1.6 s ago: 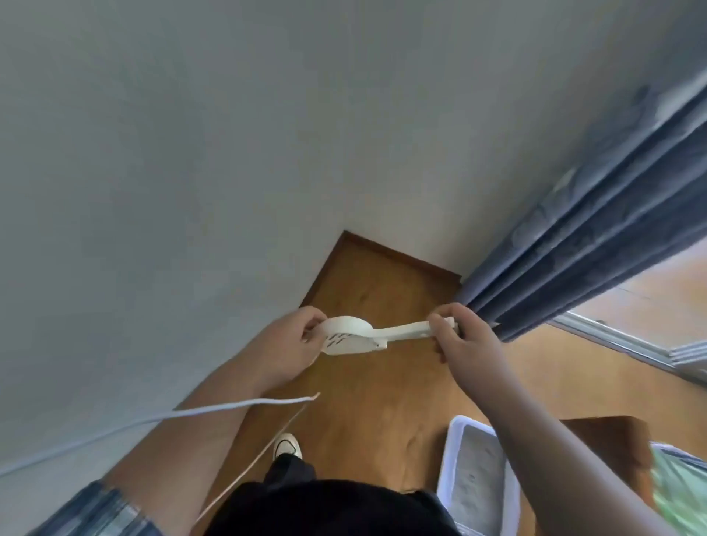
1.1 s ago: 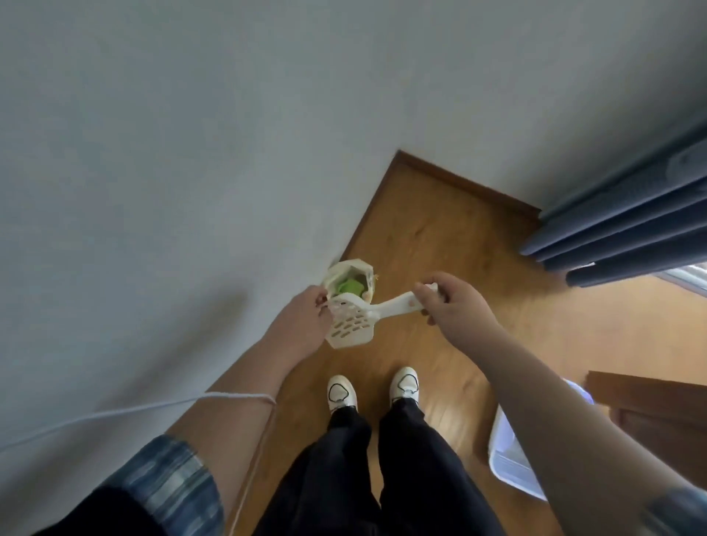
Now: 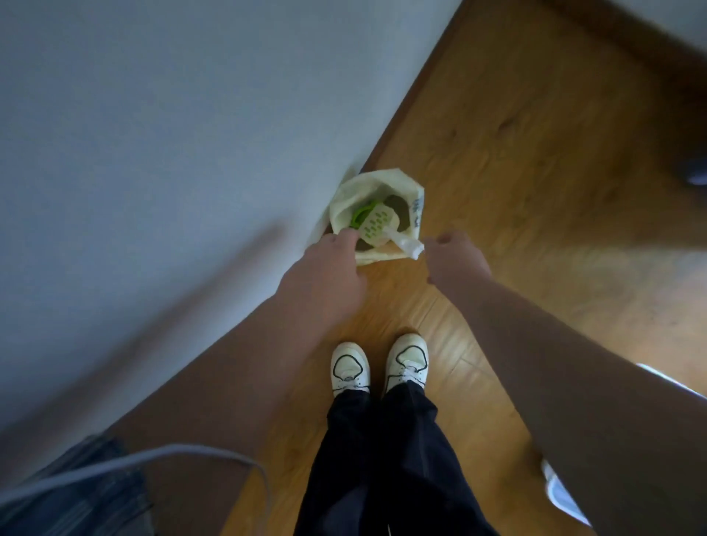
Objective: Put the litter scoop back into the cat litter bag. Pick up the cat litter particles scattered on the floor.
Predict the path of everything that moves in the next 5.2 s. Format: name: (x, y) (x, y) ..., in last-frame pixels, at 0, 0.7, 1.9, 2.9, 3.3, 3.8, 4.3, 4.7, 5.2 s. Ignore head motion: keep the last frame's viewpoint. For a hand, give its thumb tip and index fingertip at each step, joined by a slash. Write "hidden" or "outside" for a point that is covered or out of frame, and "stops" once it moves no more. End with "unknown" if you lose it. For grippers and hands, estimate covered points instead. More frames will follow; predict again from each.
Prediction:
small bunch of cat litter granules: hidden hidden hidden (671, 315) (671, 315) (671, 315) (670, 315) (677, 304) (653, 273)

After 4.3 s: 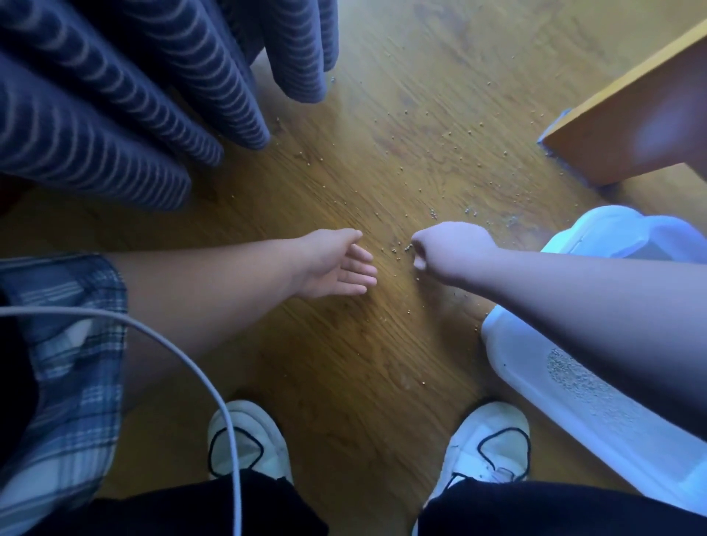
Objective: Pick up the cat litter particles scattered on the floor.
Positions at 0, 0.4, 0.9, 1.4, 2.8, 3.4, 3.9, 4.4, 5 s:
small bunch of cat litter granules: (410, 250) (386, 263) (330, 273) (337, 274) (342, 274) (344, 272) (339, 276) (346, 278) (330, 280)
left hand: (357, 237)/(370, 261) (365, 249)/(384, 273) (336, 245)/(354, 265) (340, 247)/(360, 269) (348, 254)/(364, 272) (349, 252)/(366, 268) (344, 255)/(362, 273) (346, 253)/(369, 276) (330, 251)/(351, 273)
right hand: (425, 251)/(428, 258) (386, 257)/(393, 258) (398, 246)/(396, 251) (403, 251)/(399, 259) (410, 249)/(403, 253) (407, 254)/(391, 249) (395, 257)/(390, 259) (411, 240)/(395, 236) (395, 250)/(396, 255)

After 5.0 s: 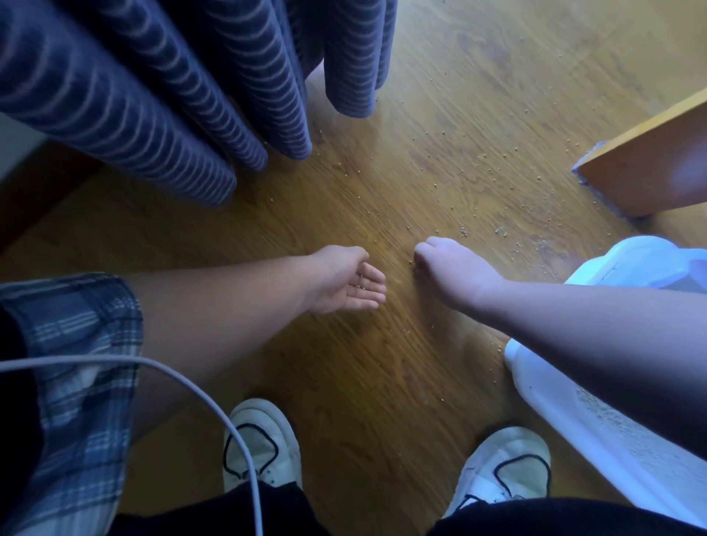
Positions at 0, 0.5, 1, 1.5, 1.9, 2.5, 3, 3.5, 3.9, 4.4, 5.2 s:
small bunch of cat litter granules: (360, 286) (362, 283) (357, 282) (329, 256) (326, 246) (333, 239) (326, 239) (314, 231) (315, 237) (311, 235) (297, 239)
left hand: (363, 259)/(381, 282) (364, 257)/(383, 279) (359, 256)/(378, 279) (322, 228)/(350, 245) (315, 216)/(345, 234) (322, 215)/(352, 228) (313, 212)/(342, 226) (300, 204)/(331, 216) (300, 209)/(332, 221) (296, 208)/(325, 219) (282, 211)/(313, 222)
right hand: (424, 263)/(424, 269) (416, 255)/(416, 257) (404, 260)/(407, 262) (386, 203)/(377, 200) (372, 202)/(367, 206) (362, 193)/(357, 192) (344, 209)/(348, 212) (360, 170)/(355, 173) (354, 164)/(351, 169) (347, 155)/(344, 158) (322, 148)/(321, 150)

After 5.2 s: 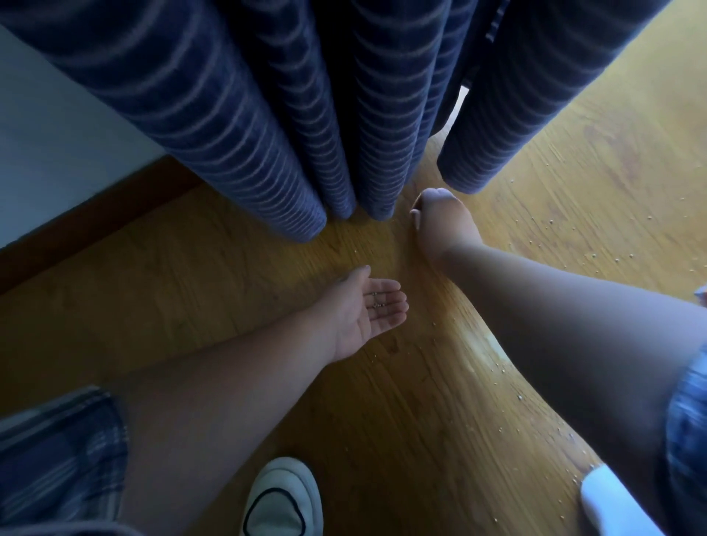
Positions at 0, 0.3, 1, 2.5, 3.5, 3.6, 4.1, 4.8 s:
small bunch of cat litter granules: (378, 304) (369, 310) (476, 302) (474, 288) (490, 338) (503, 347) (484, 335) (479, 337)
left hand: (369, 270)/(398, 290) (359, 277)/(389, 295) (470, 266)/(499, 283) (469, 261)/(498, 278) (492, 311)/(515, 333) (504, 320)/(527, 342) (484, 310)/(507, 330) (478, 310)/(504, 332)
right hand: (418, 211)/(416, 212) (421, 213)/(418, 213) (489, 285)/(484, 293) (533, 213)/(534, 218) (545, 309)/(546, 301) (545, 329)/(542, 322) (560, 290)/(552, 290) (531, 286)/(531, 289)

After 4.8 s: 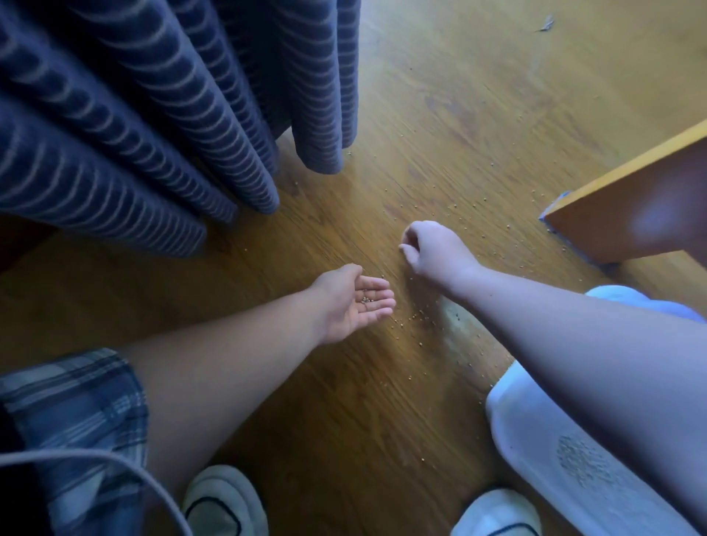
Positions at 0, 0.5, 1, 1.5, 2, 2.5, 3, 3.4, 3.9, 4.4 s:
small bunch of cat litter granules: (366, 300) (371, 310) (364, 330) (368, 355) (362, 361) (366, 360) (354, 351) (352, 348) (357, 349) (361, 347)
left hand: (359, 275)/(387, 289) (367, 286)/(394, 301) (361, 302)/(387, 321) (372, 334)/(391, 353) (364, 339)/(385, 363) (366, 340)/(388, 357) (354, 332)/(376, 347) (351, 330)/(373, 344) (354, 329)/(377, 345) (360, 326)/(382, 343)
right hand: (404, 243)/(405, 246) (426, 273)/(422, 274) (401, 284)/(403, 287) (428, 337)/(426, 332) (422, 338)/(417, 340) (414, 318)/(409, 316) (406, 318)/(406, 323) (398, 320)/(395, 321) (397, 314)/(399, 318) (395, 315)/(396, 316)

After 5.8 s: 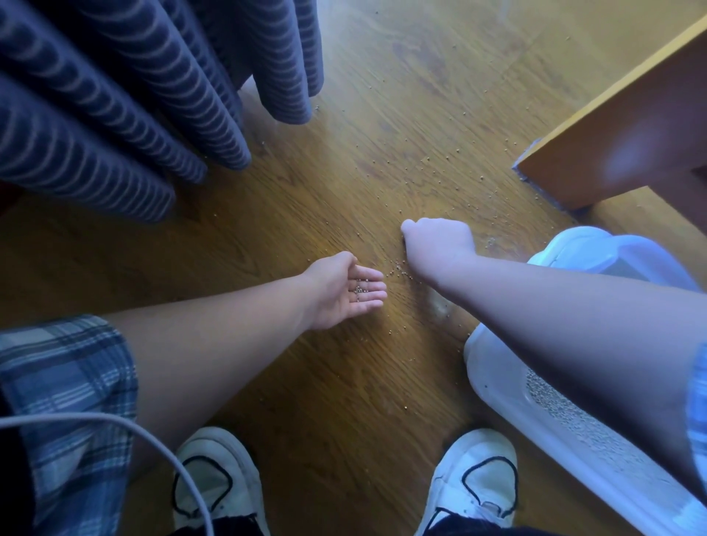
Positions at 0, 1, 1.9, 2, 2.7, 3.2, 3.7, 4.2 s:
small bunch of cat litter granules: (360, 288) (399, 256) (381, 233) (377, 235) (362, 231) (353, 230) stops
left hand: (353, 266)/(381, 281) (390, 233)/(418, 244) (371, 212)/(399, 223) (368, 212)/(395, 223) (353, 209)/(383, 219) (342, 208)/(372, 216) (342, 215)/(371, 223) (338, 214)/(368, 221)
right hand: (423, 234)/(413, 239) (435, 197)/(455, 223) (470, 146)/(474, 163) (461, 144)/(466, 159) (451, 154)/(450, 163) (445, 151)/(446, 163) (436, 153)/(448, 163) (431, 155)/(437, 166)

